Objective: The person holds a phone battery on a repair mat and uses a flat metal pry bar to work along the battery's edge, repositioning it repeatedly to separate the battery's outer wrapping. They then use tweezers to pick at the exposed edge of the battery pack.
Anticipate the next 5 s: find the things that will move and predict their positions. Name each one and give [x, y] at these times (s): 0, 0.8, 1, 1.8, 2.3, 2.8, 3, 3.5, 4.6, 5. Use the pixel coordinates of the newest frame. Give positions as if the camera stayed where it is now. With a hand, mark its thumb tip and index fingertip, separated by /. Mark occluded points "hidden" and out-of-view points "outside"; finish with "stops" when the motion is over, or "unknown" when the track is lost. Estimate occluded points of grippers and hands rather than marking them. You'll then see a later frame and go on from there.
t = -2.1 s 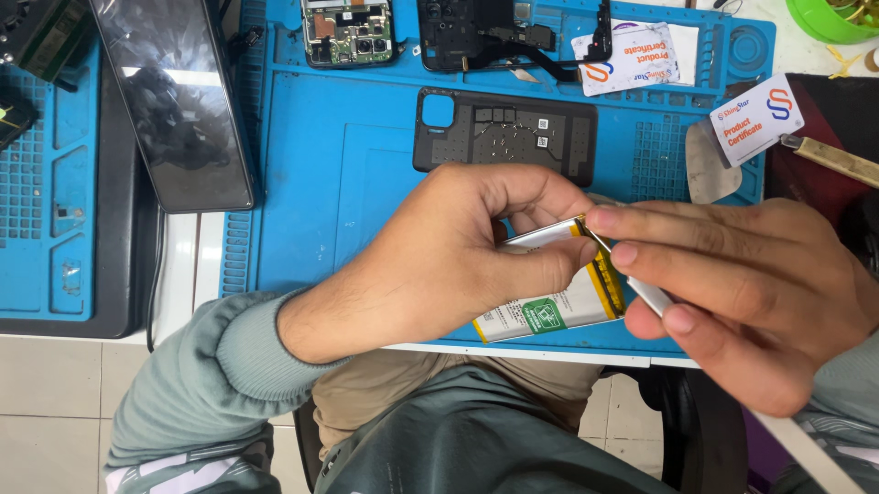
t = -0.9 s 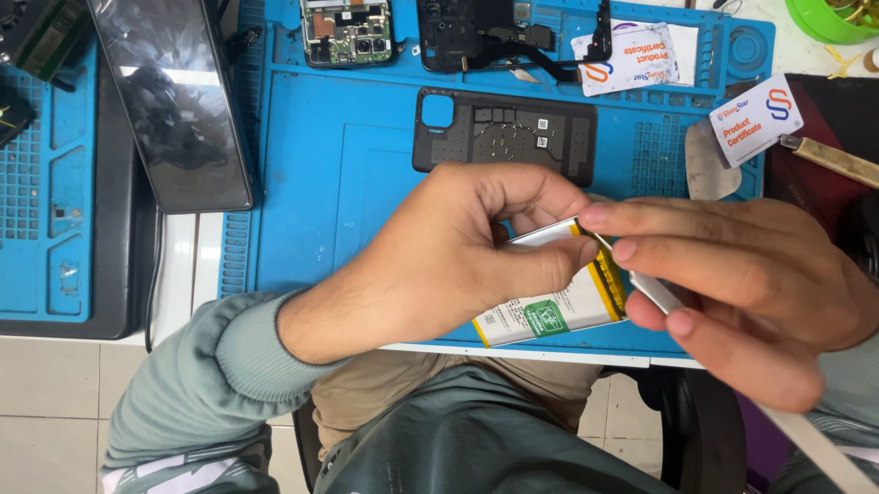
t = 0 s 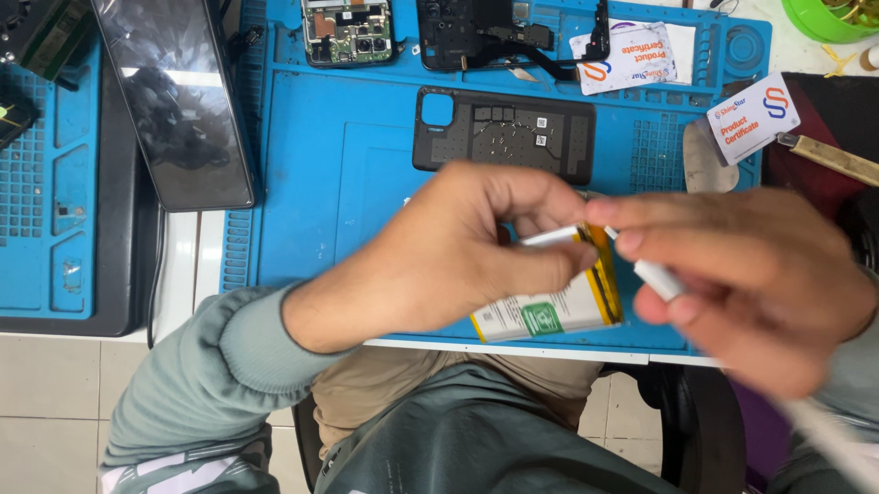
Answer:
phone battery with yellow tape: [545, 285] [545, 285] [546, 287] [559, 268] [542, 265] [537, 267] [537, 271] [552, 262] [595, 248] [573, 272]
long metal tweezers: [742, 357] [746, 278] [739, 349] [748, 306] [658, 301] [614, 281] [615, 277] [704, 298] [719, 286] [757, 305]
left hand: [584, 263]/[600, 241] [580, 262]/[595, 239] [580, 264]/[595, 245] [572, 265]/[605, 207] [559, 245]/[587, 202] [555, 252]/[582, 219] [548, 260]/[574, 234] [563, 249]/[600, 203] [587, 192]/[649, 165] [586, 219]/[633, 192]
right hand: [668, 279]/[643, 225] [668, 289]/[624, 243] [681, 292]/[656, 242] [637, 214]/[632, 187] [608, 218]/[610, 186] [594, 220]/[603, 208] [586, 234]/[594, 203] [629, 210]/[627, 185] [667, 166]/[683, 142] [657, 203]/[657, 169]

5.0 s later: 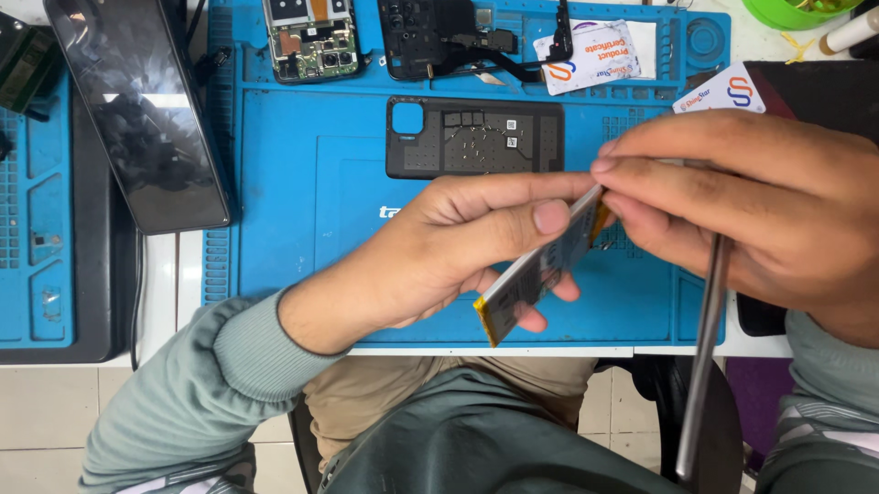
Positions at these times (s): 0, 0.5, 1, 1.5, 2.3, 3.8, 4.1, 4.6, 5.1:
long metal tweezers: [714, 288] [677, 284] [692, 274] [653, 254] [685, 266] [694, 264] [720, 285] [670, 258] [643, 256]
left hand: [546, 215]/[596, 186] [546, 212]/[599, 199] [550, 216]/[595, 186] [557, 226]/[599, 194] [549, 209]/[593, 180] [563, 238]/[600, 217] [538, 215]/[590, 191] [552, 223]/[597, 188] [555, 231]/[593, 204]
right hand: [616, 195]/[609, 162] [615, 199]/[620, 172] [623, 191]/[629, 164] [598, 188]/[623, 176] [616, 187]/[621, 155] [619, 197]/[637, 175] [637, 210]/[629, 173] [608, 194]/[621, 168] [601, 198]/[626, 189]

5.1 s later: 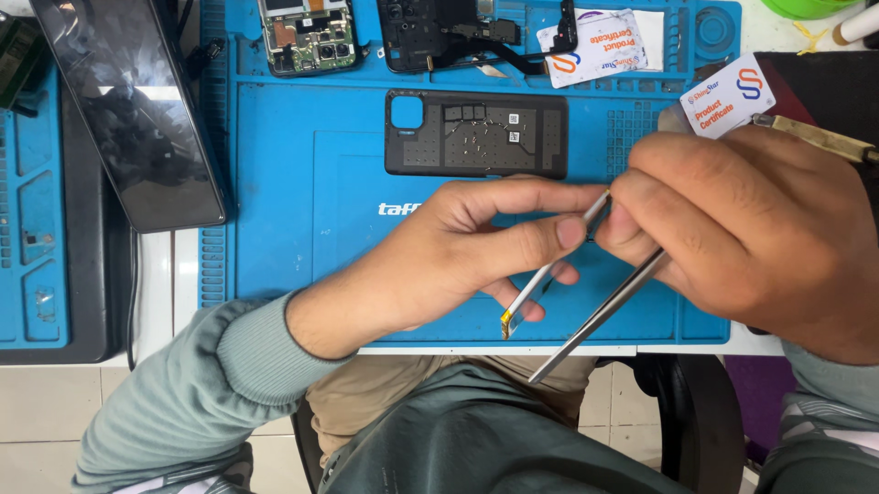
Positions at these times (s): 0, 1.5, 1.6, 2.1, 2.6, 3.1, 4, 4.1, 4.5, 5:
phone battery with yellow tape: [555, 263] [521, 208] [520, 206] [511, 222] [511, 216] [515, 197] [507, 178] [506, 174] [518, 188] [530, 200]
long metal tweezers: [657, 258] [694, 210] [665, 230] [597, 268] [552, 277] [620, 255] [563, 265] [574, 265] [762, 180] [713, 199]
left hand: [565, 232]/[603, 203] [539, 174]/[537, 174] [527, 167]/[534, 171] [515, 165]/[525, 176] [510, 154]/[520, 173] [493, 145]/[501, 162] [522, 160]/[499, 142] [509, 144]/[495, 132] [515, 158]/[501, 141] [530, 173]/[518, 155]
right hand: [613, 198]/[640, 189] [583, 197]/[585, 166] [572, 188]/[579, 159] [563, 204]/[537, 188] [556, 193]/[529, 172] [567, 192]/[591, 143] [558, 182]/[538, 156] [553, 194]/[545, 168] [787, 186]/[741, 147] [621, 213]/[680, 139]

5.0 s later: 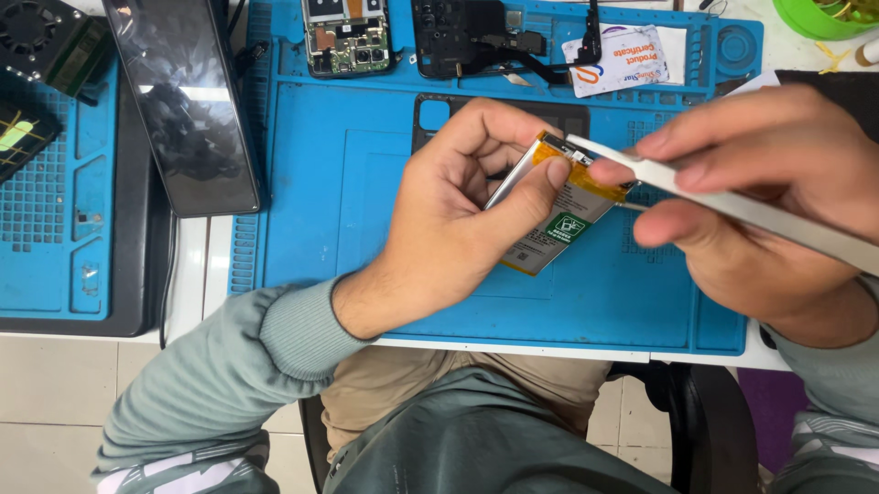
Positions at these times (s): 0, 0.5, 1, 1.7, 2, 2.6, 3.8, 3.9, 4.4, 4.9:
phone battery with yellow tape: [554, 203] [552, 197] [543, 192] [524, 162] [538, 177] [560, 232] [549, 208] [550, 211] [549, 228] [552, 230]
long metal tweezers: [735, 206] [715, 224] [702, 247] [747, 219] [747, 205] [748, 180] [667, 238] [679, 228] [689, 239] [726, 208]
left hand: [554, 177]/[544, 160] [556, 177]/[539, 159] [551, 173]/[531, 155] [515, 136]/[488, 129] [536, 157]/[514, 141] [574, 221]/[566, 192] [575, 202]/[558, 179] [573, 208]/[563, 174] [569, 215]/[564, 186] [569, 214]/[568, 187]
right hand: [643, 218]/[704, 147] [636, 209]/[655, 166] [604, 208]/[640, 172] [664, 188]/[704, 155] [672, 188]/[709, 149] [617, 208]/[628, 176] [599, 202]/[635, 195] [605, 205]/[644, 198] [609, 224]/[648, 205] [624, 222]/[666, 194]

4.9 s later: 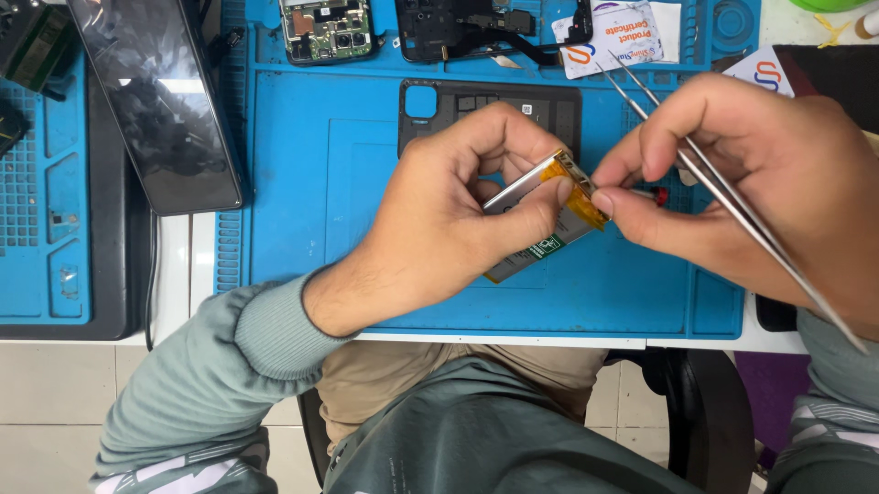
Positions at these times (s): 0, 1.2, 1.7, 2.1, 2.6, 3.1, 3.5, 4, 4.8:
phone battery with yellow tape: [543, 217] [542, 195] [536, 186] [531, 185] [527, 167] [525, 182] [526, 178] [529, 170] [522, 159]
long metal tweezers: [721, 189] [792, 152] [726, 197] [709, 225] [739, 194] [710, 223] [711, 220] [718, 213] [748, 191]
left hand: [559, 199]/[557, 172] [549, 179]/[533, 157] [542, 167]/[522, 149] [544, 173]/[522, 150] [529, 151]/[501, 130] [548, 165]/[521, 150] [542, 164]/[514, 149] [530, 151]/[499, 137] [514, 140]/[483, 122]
right hand: [617, 206]/[659, 176] [693, 139]/[677, 51] [650, 207]/[628, 173] [604, 201]/[595, 165] [641, 184]/[627, 151] [606, 202]/[595, 169] [606, 195]/[593, 162] [623, 185]/[605, 166] [663, 177]/[639, 166]

